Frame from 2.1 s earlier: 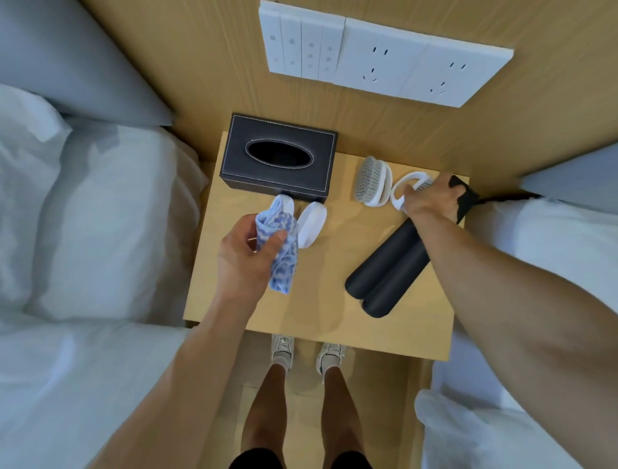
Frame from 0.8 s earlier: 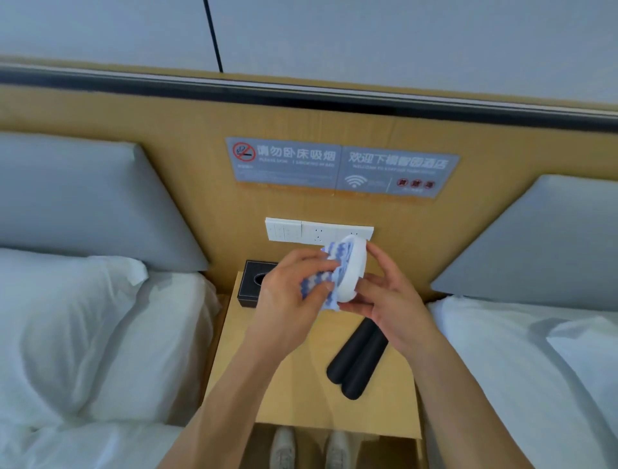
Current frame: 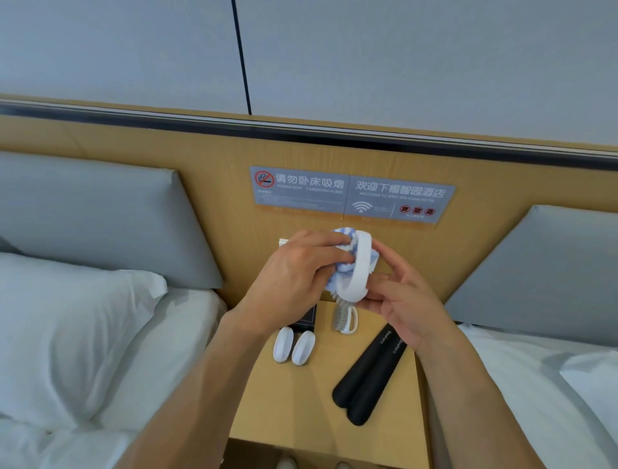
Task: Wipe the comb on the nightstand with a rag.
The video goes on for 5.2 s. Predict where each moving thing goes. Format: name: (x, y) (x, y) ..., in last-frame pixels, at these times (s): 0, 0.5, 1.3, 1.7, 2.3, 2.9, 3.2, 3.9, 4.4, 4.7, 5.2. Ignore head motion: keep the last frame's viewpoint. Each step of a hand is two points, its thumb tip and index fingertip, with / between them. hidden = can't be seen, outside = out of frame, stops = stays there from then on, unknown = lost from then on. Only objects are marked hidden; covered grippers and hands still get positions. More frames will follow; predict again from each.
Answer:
blue and white striped rag: (341, 263) (325, 288) (272, 306) (281, 298) (326, 239) (336, 263) (322, 287) (348, 299) (327, 287) (325, 292) (319, 288)
white brush with loop handle: (356, 267) (348, 263) (328, 297) (340, 292) (342, 270) (352, 267) (349, 273) (374, 256) (363, 252) (361, 251) (350, 253)
left hand: (325, 260)/(352, 256) (345, 295)/(340, 264) (304, 311)/(311, 296) (311, 297)/(314, 277) (327, 250)/(325, 238) (331, 262)/(350, 258) (323, 287)/(349, 283) (360, 295)/(365, 253) (357, 272)/(355, 261) (353, 278)/(351, 267) (345, 260)/(340, 260)
right hand: (353, 278)/(356, 240) (345, 279)/(345, 246) (357, 253)/(323, 277) (354, 268)/(327, 277) (342, 269)/(332, 243) (348, 263)/(345, 237) (348, 272)/(342, 244) (368, 250)/(367, 231) (379, 250)/(366, 230) (369, 254)/(367, 229) (360, 256)/(356, 217)

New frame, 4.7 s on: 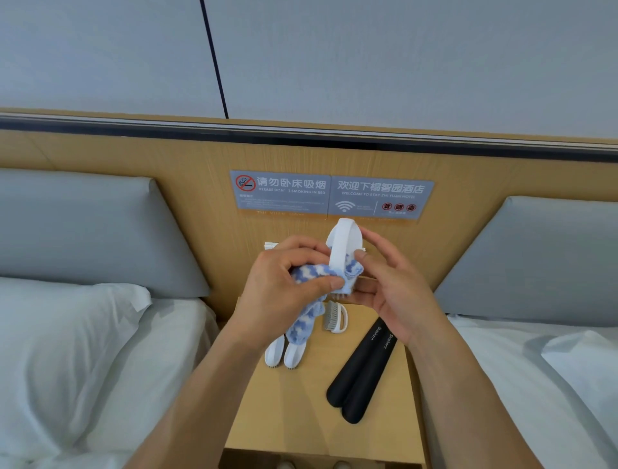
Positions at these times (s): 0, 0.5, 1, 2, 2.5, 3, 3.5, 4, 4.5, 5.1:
blue and white striped rag: (311, 295) (305, 291) (280, 283) (308, 290) (301, 301) (265, 314) (248, 324) (234, 372) (239, 386) (247, 383)
white brush with loop handle: (345, 251) (334, 254) (321, 270) (332, 269) (330, 288) (308, 330) (303, 352) (277, 397) (268, 394) (268, 391)
left hand: (338, 279)/(336, 268) (329, 262)/(324, 261) (310, 231)/(296, 266) (342, 291)/(326, 282) (323, 321)/(324, 294) (288, 318)/(288, 301) (249, 308)/(241, 293) (232, 355)/(223, 352) (241, 372)/(232, 369) (249, 369)/(240, 368)
right hand: (353, 254)/(350, 228) (345, 256)/(338, 218) (333, 268)/(317, 231) (336, 274)/(334, 251) (330, 287)/(318, 279) (309, 324)/(300, 310) (303, 359)/(305, 348) (279, 402)/(283, 399) (268, 403)/(272, 401) (325, 362)/(324, 363)

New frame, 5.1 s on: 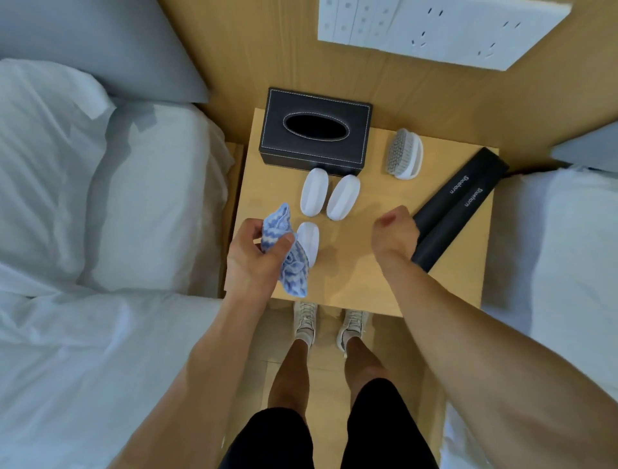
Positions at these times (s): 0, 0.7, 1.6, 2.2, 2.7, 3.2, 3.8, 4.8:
blue and white striped rag: (286, 251) (314, 237) hidden hidden hidden hidden hidden hidden
white brush with loop handle: (405, 155) (402, 167) outside hidden hidden hidden hidden hidden
left hand: (287, 232)/(274, 230) (311, 217)/(305, 213) unknown
right hand: (387, 220)/(385, 220) (413, 179)/(418, 172) unknown

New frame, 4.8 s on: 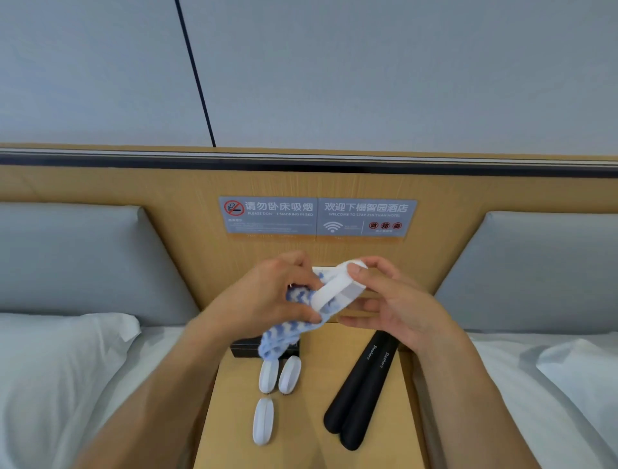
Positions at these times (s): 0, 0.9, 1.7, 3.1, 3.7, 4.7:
blue and white striped rag: (290, 324) (321, 226) (344, 249) (335, 315) (327, 306) (314, 278)
white brush with loop handle: (339, 288) (338, 265) (363, 258) (368, 266) (354, 257) (341, 282)
left hand: (324, 317)/(325, 298) (326, 232)/(317, 233) (331, 267)/(359, 253) (360, 297)/(358, 288) (343, 280)/(344, 278) (345, 246)/(327, 262)
right hand: (344, 274)/(343, 267) (350, 255)/(329, 241) (362, 255)/(353, 226) (359, 273)/(363, 234) (360, 268)/(363, 232) (345, 277)/(349, 233)

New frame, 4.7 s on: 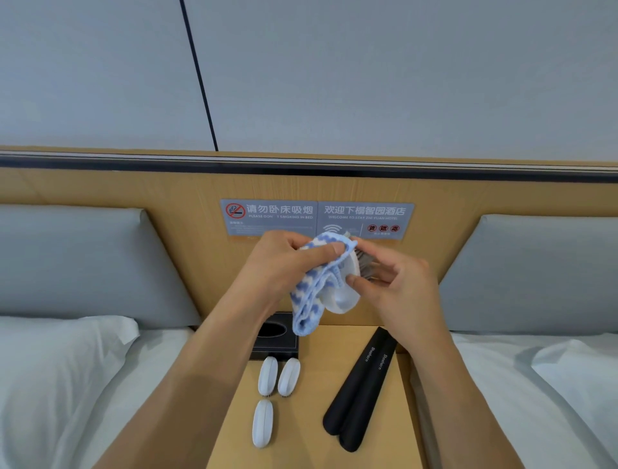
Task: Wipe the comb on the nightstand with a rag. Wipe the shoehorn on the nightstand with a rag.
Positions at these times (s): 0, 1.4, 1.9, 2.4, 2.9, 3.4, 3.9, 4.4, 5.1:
blue and white striped rag: (317, 278) (264, 358) (252, 393) (256, 397) (273, 399) (295, 385) (327, 331) (381, 231) (354, 191)
white brush with loop handle: (343, 281) (306, 386) (289, 424) (284, 420) (284, 420) (284, 420) (284, 420) (284, 420) hidden
long black shoehorn: (369, 391) (369, 391) (369, 391) (369, 391) (372, 384) (382, 384) (405, 321) (406, 225) (343, 214)
left hand: (347, 246)/(329, 263) (264, 351)/(259, 339) (253, 383)/(248, 375) (257, 386)/(254, 377) (275, 391)/(272, 381) (297, 375)/(295, 366) (330, 325)/(331, 308) (392, 222)/(395, 202) (333, 191)/(349, 179)
right hand: (346, 277)/(351, 234) (312, 388)/(314, 381) (292, 421)/(299, 419) (312, 402)/(316, 397) (372, 389)/(388, 388) (383, 398)/(389, 391) (399, 336)/(408, 329) (397, 252)/(398, 223) (346, 227)/(338, 196)

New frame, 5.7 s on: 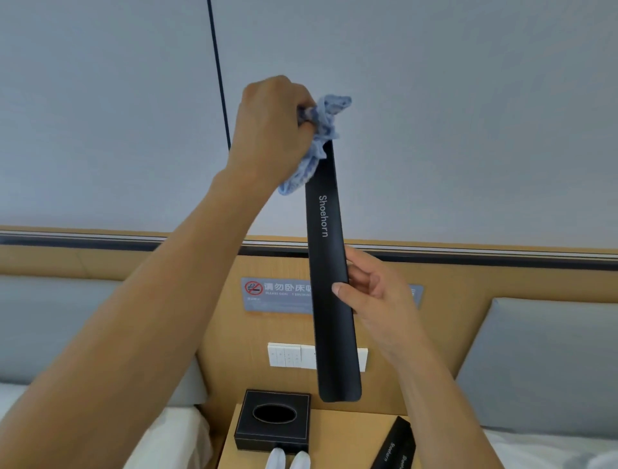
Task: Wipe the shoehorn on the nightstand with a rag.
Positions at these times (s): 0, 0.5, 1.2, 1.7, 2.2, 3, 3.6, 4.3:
blue and white striped rag: (319, 133) (378, 240) (350, 269) (269, 248) (353, 275) (341, 268) (342, 257) (325, 283)
long black shoehorn: (328, 266) (349, 269) (377, 262) (375, 261) (389, 268) (369, 278) (381, 265) (380, 251)
left hand: (298, 117)/(306, 114) (357, 239)/(365, 238) (329, 274)/(341, 266) (242, 260)/(260, 245) (329, 277)/(352, 266) (344, 283)/(350, 281) (348, 275)/(354, 262) (313, 300)/(325, 283)
right hand: (332, 285)/(328, 246) (345, 281)/(354, 242) (408, 259)/(378, 257) (408, 262)/(389, 254) (372, 276)/(369, 245) (383, 279)/(357, 286) (394, 267)/(371, 263) (383, 249)/(366, 253)

